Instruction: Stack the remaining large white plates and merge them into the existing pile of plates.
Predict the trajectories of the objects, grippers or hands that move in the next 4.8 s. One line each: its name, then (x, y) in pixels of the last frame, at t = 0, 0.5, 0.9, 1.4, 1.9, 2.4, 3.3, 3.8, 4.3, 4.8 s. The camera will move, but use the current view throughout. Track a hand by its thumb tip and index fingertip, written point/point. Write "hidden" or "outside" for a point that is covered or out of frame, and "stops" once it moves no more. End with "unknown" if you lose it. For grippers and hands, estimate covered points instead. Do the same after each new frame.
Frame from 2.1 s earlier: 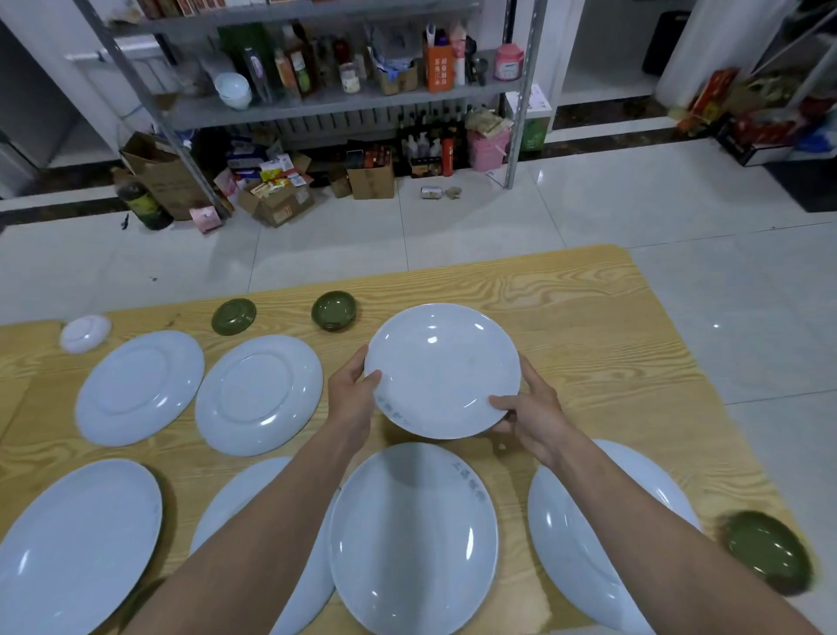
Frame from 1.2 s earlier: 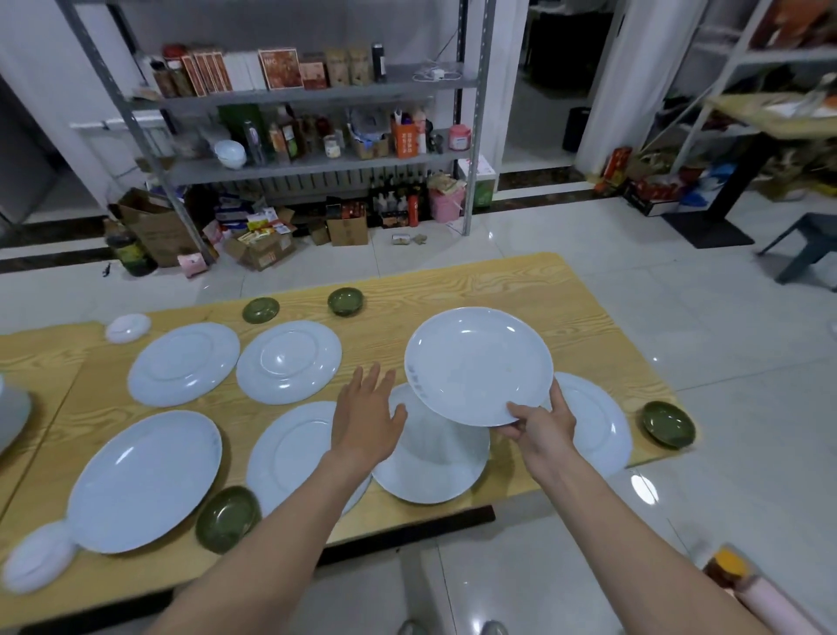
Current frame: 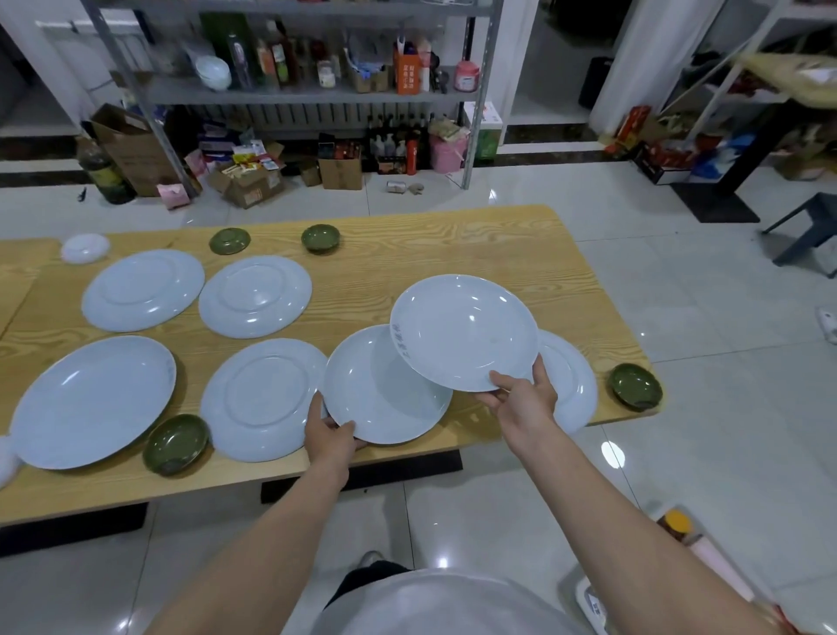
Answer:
large white plate: (464, 333) (447, 301) (368, 284) (119, 364) outside outside outside outside outside outside
large white plate: (386, 385) (350, 349) (249, 373) outside outside outside outside outside outside hidden
left hand: (352, 429)/(320, 392) (338, 403)/(288, 378) (247, 450)/(167, 428) outside outside outside outside outside outside outside
right hand: (483, 377)/(519, 343) (474, 349)/(519, 304) (412, 344)/(458, 276) (171, 431)/(249, 333) outside outside outside outside outside outside

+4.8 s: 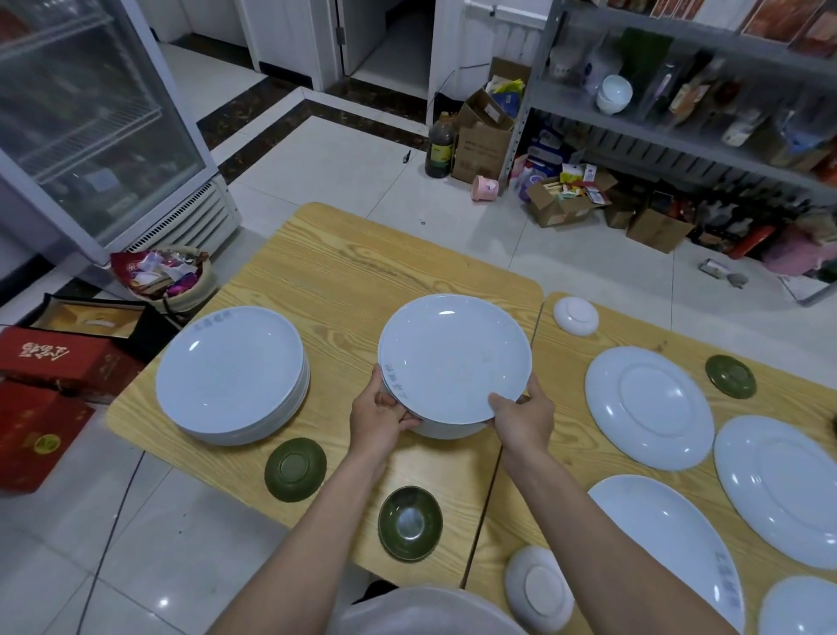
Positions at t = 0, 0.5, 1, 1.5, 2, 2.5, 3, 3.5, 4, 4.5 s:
large white plate: (649, 407) (649, 407) (649, 407) (649, 407) (649, 407) (649, 407) (644, 403) (625, 398) (622, 402) (628, 393)
left hand: (409, 399)/(380, 360) (408, 403)/(384, 357) (410, 391)/(407, 364) (628, 463)/(615, 403) (704, 474)/(682, 413) (663, 390)/(615, 369) (640, 389)/(586, 382) (613, 393)/(569, 380) (611, 397)/(571, 381) (611, 394)/(580, 378)
right hand: (491, 398)/(513, 358) (485, 396)/(505, 364) (506, 401)/(517, 395) (667, 491)/(680, 429) (742, 498)/(763, 436) (713, 422)/(739, 415) (679, 414)/(708, 423) (666, 408)/(684, 420) (655, 407)/(678, 419) (674, 390)/(680, 404)

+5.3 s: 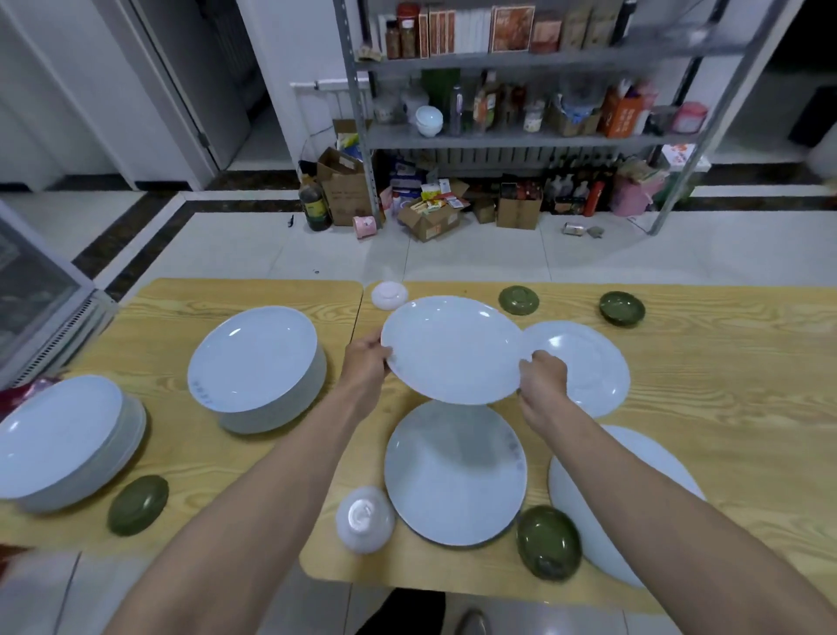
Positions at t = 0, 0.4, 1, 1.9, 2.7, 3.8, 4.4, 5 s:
large white plate: (455, 350) (478, 394) (548, 435) (577, 478) (550, 445) (350, 335) (324, 318) (266, 350)
large white plate: (455, 473) (455, 473) (455, 473) (446, 465) (427, 445) (274, 358) (250, 358) (203, 367)
left hand: (392, 356)/(404, 329) (403, 391)/(424, 369) (437, 488)/(436, 437) (445, 524)/(409, 498) (419, 516)/(363, 475) (256, 407)/(211, 382) (227, 400)/(188, 380) (222, 400)/(190, 382)
right hand: (520, 374)/(522, 369) (526, 437)/(538, 382) (567, 506)/(627, 465) (608, 557)/(659, 504) (580, 521)/(626, 469) (363, 391)/(412, 346) (333, 363)/(379, 326) (278, 382)/(319, 344)

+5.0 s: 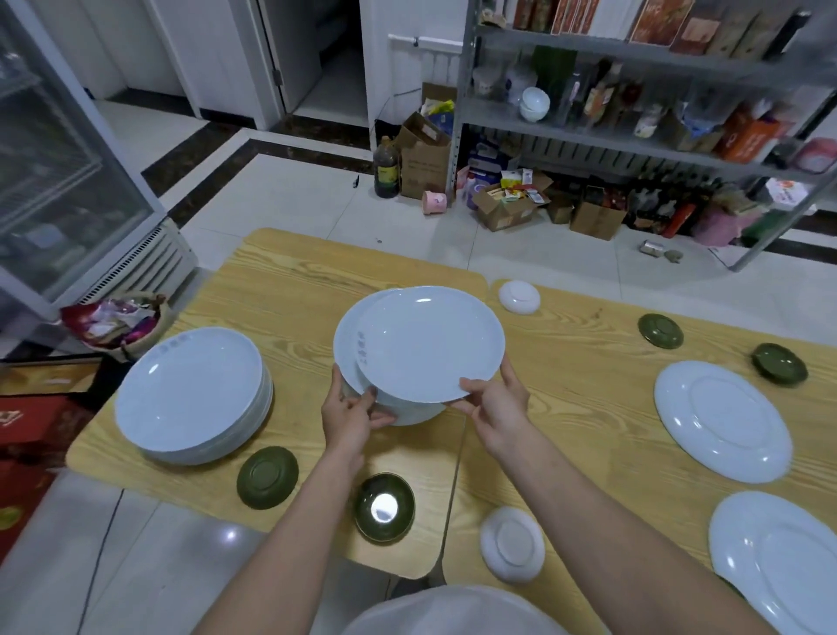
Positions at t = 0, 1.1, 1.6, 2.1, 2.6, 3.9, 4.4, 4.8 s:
large white plate: (429, 343) (405, 344) (395, 342) stops
large white plate: (722, 420) (722, 420) (722, 420) (722, 420) (722, 420) (722, 420) (728, 414) (728, 402)
left hand: (376, 387)/(337, 360) (363, 395)/(333, 360) (353, 383)/(362, 373) (528, 422)/(532, 371) (817, 524)/(812, 451) (714, 430)/(694, 434) (719, 411)/(658, 412) (716, 407)/(655, 406)
right hand: (456, 386)/(487, 347) (440, 378)/(468, 348) (446, 376)/(468, 360) (577, 438)/(593, 379) outside (817, 453)/(819, 464) (767, 419)/(775, 432) (766, 411)/(771, 417)

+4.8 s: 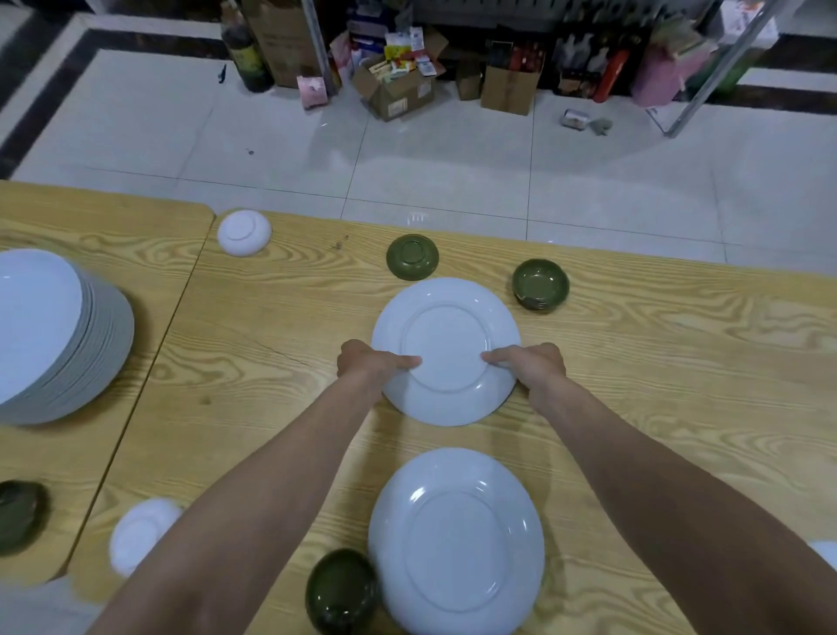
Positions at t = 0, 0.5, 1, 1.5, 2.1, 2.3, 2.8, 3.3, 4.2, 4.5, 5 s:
large white plate: (446, 350) (448, 323) (454, 342) (412, 385) (399, 369) stops
left hand: (425, 358)/(379, 358) (409, 341)/(386, 328) (363, 335)/(379, 329) (328, 402)/(342, 368) (329, 385)/(334, 355) (331, 379)/(338, 347) (350, 373)/(336, 344) (445, 540)/(425, 465) (420, 530)/(380, 496) (421, 518)/(383, 491) (421, 518)/(390, 497)
right hand: (481, 358)/(502, 360) (504, 318)/(521, 316) (536, 358)/(523, 340) (493, 415)/(476, 384) (471, 402)/(451, 369) (467, 395)/(450, 371) (466, 382)/(477, 357) (481, 548)/(503, 469) (492, 548)/(540, 545) (496, 539)/(537, 551) (499, 536)/(536, 543)

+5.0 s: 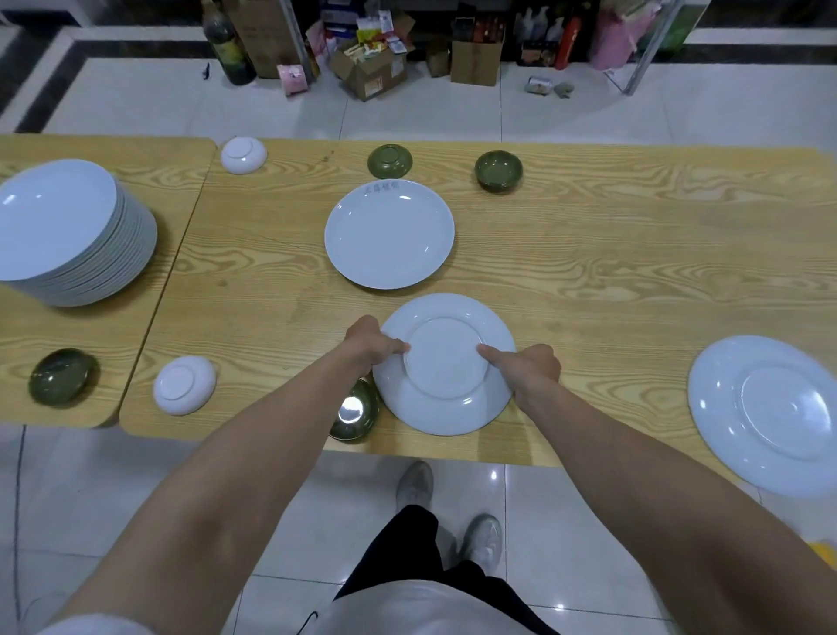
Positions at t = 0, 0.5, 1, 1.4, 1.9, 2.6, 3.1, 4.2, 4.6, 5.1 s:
large white plate: (388, 234) (388, 234) (388, 234) (388, 234) (388, 234) (388, 234) (373, 235) (283, 265) (156, 263) (23, 225)
large white plate: (443, 363) (446, 363) (495, 310) (535, 307) (535, 333) (487, 224) (456, 209) (354, 209) (254, 218) (103, 179)
left hand: (411, 346)/(385, 340) (411, 349)/(386, 344) (448, 302)/(412, 281) (458, 275)/(462, 281) (440, 331)/(452, 335) (386, 269)/(367, 234) (363, 264)/(350, 235) (272, 300)/(230, 270) (151, 315)/(102, 286) (1, 269)/outside
right hand: (474, 345)/(508, 361) (478, 347)/(512, 359) (564, 280)/(558, 314) (639, 316)/(629, 315) (590, 377)/(604, 331) (514, 273)/(549, 248) (477, 247)/(513, 234) (398, 258)/(430, 215) (301, 270)/(341, 227) (139, 228)/(183, 192)

